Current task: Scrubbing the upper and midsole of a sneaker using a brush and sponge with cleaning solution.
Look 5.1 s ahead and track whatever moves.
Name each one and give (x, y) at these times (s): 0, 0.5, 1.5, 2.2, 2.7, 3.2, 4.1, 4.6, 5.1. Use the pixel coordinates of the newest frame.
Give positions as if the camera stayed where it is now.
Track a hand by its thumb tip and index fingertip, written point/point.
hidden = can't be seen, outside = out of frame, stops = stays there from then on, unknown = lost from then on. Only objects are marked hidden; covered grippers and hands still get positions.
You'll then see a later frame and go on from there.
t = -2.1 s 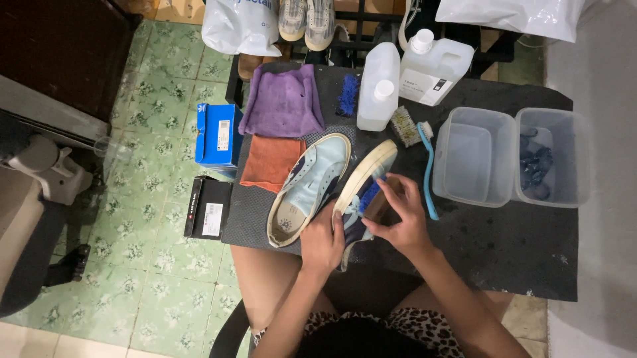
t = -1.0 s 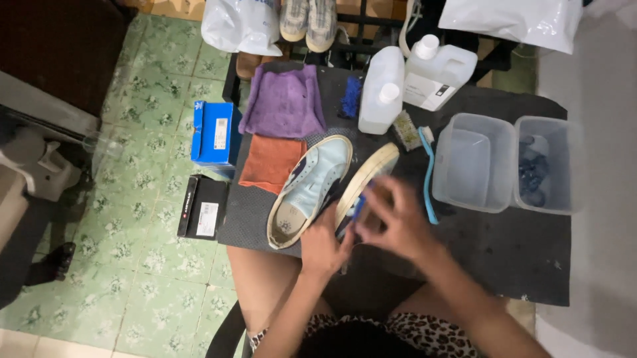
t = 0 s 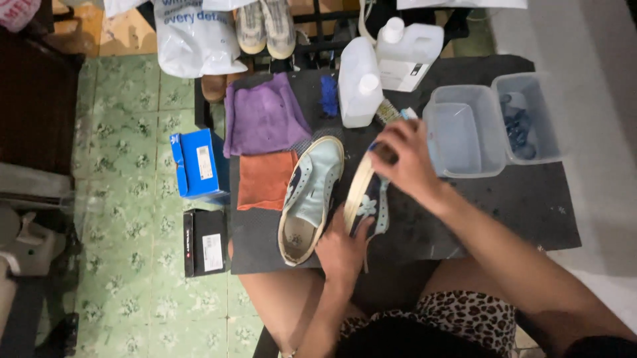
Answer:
light blue and navy sneaker: (365, 202) (365, 196) (375, 204) (363, 209) (366, 209) (368, 204) (357, 213) (373, 212) (371, 201)
wooden brush with blue bristles: (383, 153) (389, 144) (413, 167) (370, 170) (377, 169) (415, 164) (377, 166) (426, 161) (366, 224)
left hand: (372, 220)/(342, 204) (366, 218)/(342, 203) (362, 205)/(360, 209) (342, 205)/(344, 230) (350, 214)/(339, 206) (391, 228)/(375, 211) (382, 232)/(377, 227) (370, 226)/(366, 226) (319, 225)/(347, 230)
right hand: (366, 154)/(376, 142) (373, 147)/(378, 124) (397, 179)/(408, 141) (364, 183)/(365, 147) (370, 182)/(370, 142) (400, 184)/(421, 145) (368, 179)/(379, 146) (414, 180)/(433, 143) (356, 240)/(346, 213)

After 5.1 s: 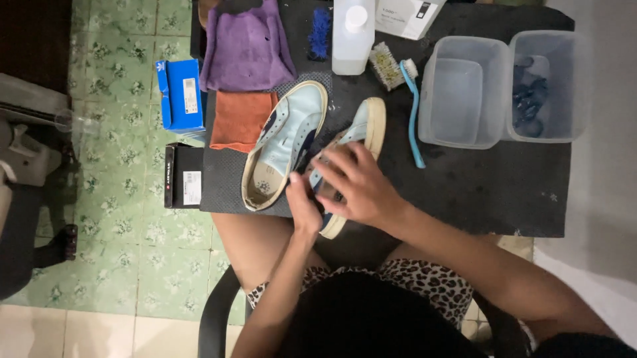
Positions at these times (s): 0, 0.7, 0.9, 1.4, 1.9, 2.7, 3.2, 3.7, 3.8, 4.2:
light blue and navy sneaker: (348, 159) (345, 168) (335, 166) (340, 166) (341, 170) (358, 170) (356, 176) (360, 173) (364, 170) (362, 165)
wooden brush with blue bristles: (328, 181) (362, 120) (367, 136) (348, 171) (406, 128) (387, 135) (414, 156) (398, 173) (401, 174) (402, 149)
left hand: (289, 176)/(319, 186) (348, 223)/(334, 178) (329, 204)/(313, 175) (323, 211)/(328, 186) (335, 214)/(345, 200) (344, 200)/(348, 187) (389, 123)/(381, 117) (391, 137)/(386, 130) (365, 170)/(364, 165) (363, 177)/(349, 186)
right hand: (317, 195)/(307, 165) (346, 134)/(351, 104) (342, 148)/(344, 124) (329, 181)/(333, 165) (388, 143)/(397, 112) (370, 149)/(385, 117) (430, 161)/(421, 140) (411, 182)/(403, 158) (416, 182)/(404, 157) (395, 159)/(406, 130)

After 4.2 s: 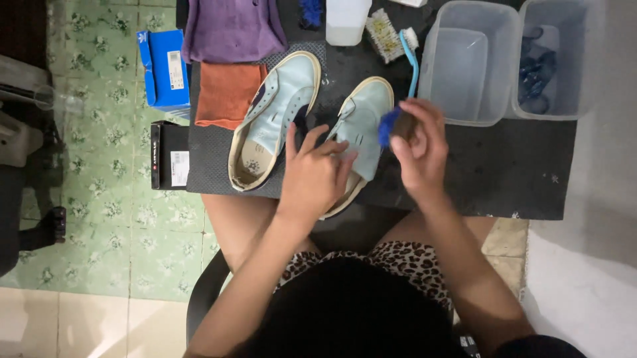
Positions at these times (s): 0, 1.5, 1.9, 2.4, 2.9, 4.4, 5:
light blue and navy sneaker: (355, 144) (345, 154) (344, 153) (346, 150) (346, 149) (352, 148) (352, 140)
wooden brush with blue bristles: (398, 126) (347, 143) (351, 128) (360, 118) (352, 120) (380, 76) (367, 144)
left hand: (356, 157)/(342, 167) (346, 178)/(336, 120) (353, 174)/(323, 114) (349, 170)/(346, 120) (348, 172)/(333, 112) (353, 169)/(326, 114) (335, 142)/(335, 133)
right hand: (391, 137)/(404, 105) (346, 165)/(353, 117) (349, 149)/(359, 105) (355, 139)/(370, 91) (345, 140)/(365, 93) (362, 98)/(394, 46) (364, 170)/(369, 123)

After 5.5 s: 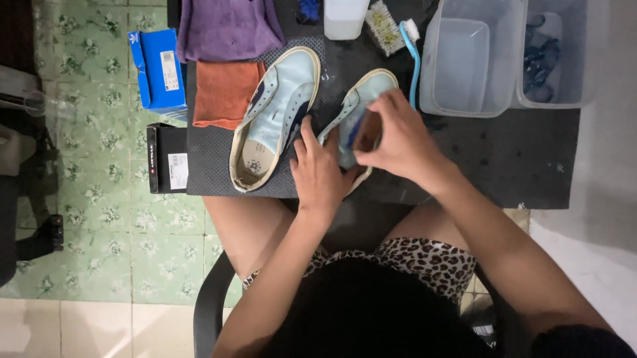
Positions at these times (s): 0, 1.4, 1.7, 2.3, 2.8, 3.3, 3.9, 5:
wooden brush with blue bristles: (364, 132) (399, 77) (366, 104) (365, 106) (359, 134) (363, 124) (347, 142) (339, 136)
left hand: (361, 170)/(334, 129) (351, 157)/(340, 143) (318, 156)/(335, 122) (326, 149)/(341, 121) (323, 151)/(339, 119) (346, 170)/(339, 110) (345, 170)/(334, 105) (319, 133)/(324, 111)
right hand: (359, 154)/(370, 112) (383, 100)/(411, 59) (365, 118)/(379, 82) (362, 126)/(378, 82) (373, 143)/(366, 95) (363, 145)/(371, 91) (358, 162)/(349, 108) (337, 162)/(345, 111)

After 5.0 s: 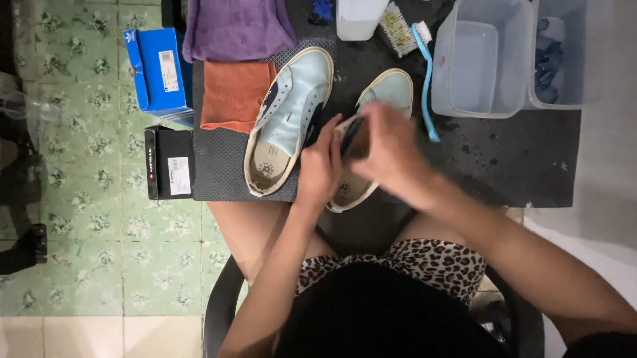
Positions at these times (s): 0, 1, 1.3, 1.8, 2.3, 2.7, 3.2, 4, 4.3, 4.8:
wooden brush with blue bristles: (355, 138) (374, 122) (377, 120) (359, 133) (353, 137) (380, 136) (396, 109) (359, 152) (360, 150) (496, 46)
left hand: (336, 135)/(341, 113) (339, 130)/(355, 110) (358, 158)/(351, 110) (333, 149)/(341, 108) (330, 152)/(331, 110) (328, 154)/(338, 110) (343, 166)/(355, 148) (348, 157)/(353, 151) (347, 159)/(353, 153) (353, 173)/(355, 137)
right hand: (352, 165)/(363, 113) (362, 145)/(381, 91) (368, 146)/(391, 89) (356, 157)/(369, 87) (353, 168)/(361, 105) (386, 155)/(384, 90) (381, 140)/(411, 67) (375, 168)/(372, 127) (363, 160)/(373, 111) (487, 86)/outside

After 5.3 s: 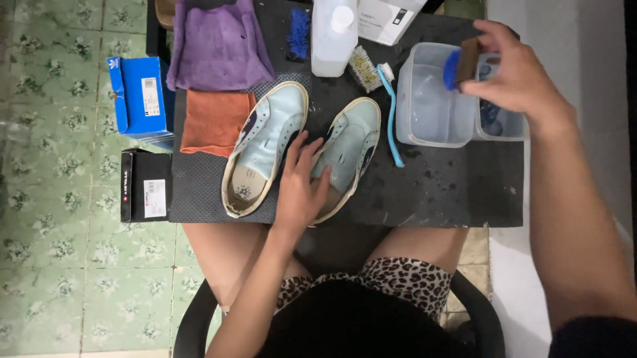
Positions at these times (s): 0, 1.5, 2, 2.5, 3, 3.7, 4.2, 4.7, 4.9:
light blue and navy sneaker: (345, 159) (347, 162) (348, 159) (347, 160) (332, 166) (331, 161) (337, 154) (338, 162) (339, 161)
wooden brush with blue bristles: (462, 66) (438, 137) (441, 129) (406, 126) (349, 136) (342, 162) (327, 168) (341, 142) (350, 132)
left hand: (326, 166)/(322, 141) (328, 169)/(319, 146) (327, 170)/(320, 143) (307, 169)/(328, 148) (304, 168)/(326, 144) (302, 175)/(323, 144) (305, 173)/(324, 145) (309, 167)/(328, 145) (311, 168)/(328, 144)
right hand: (461, 92)/(476, 24) (438, 136)/(429, 119) (443, 120)/(433, 113) (407, 134)/(407, 100) (349, 155)/(358, 103) (355, 184)/(344, 147) (340, 184)/(336, 152) (348, 155)/(355, 129) (359, 151)/(366, 111)

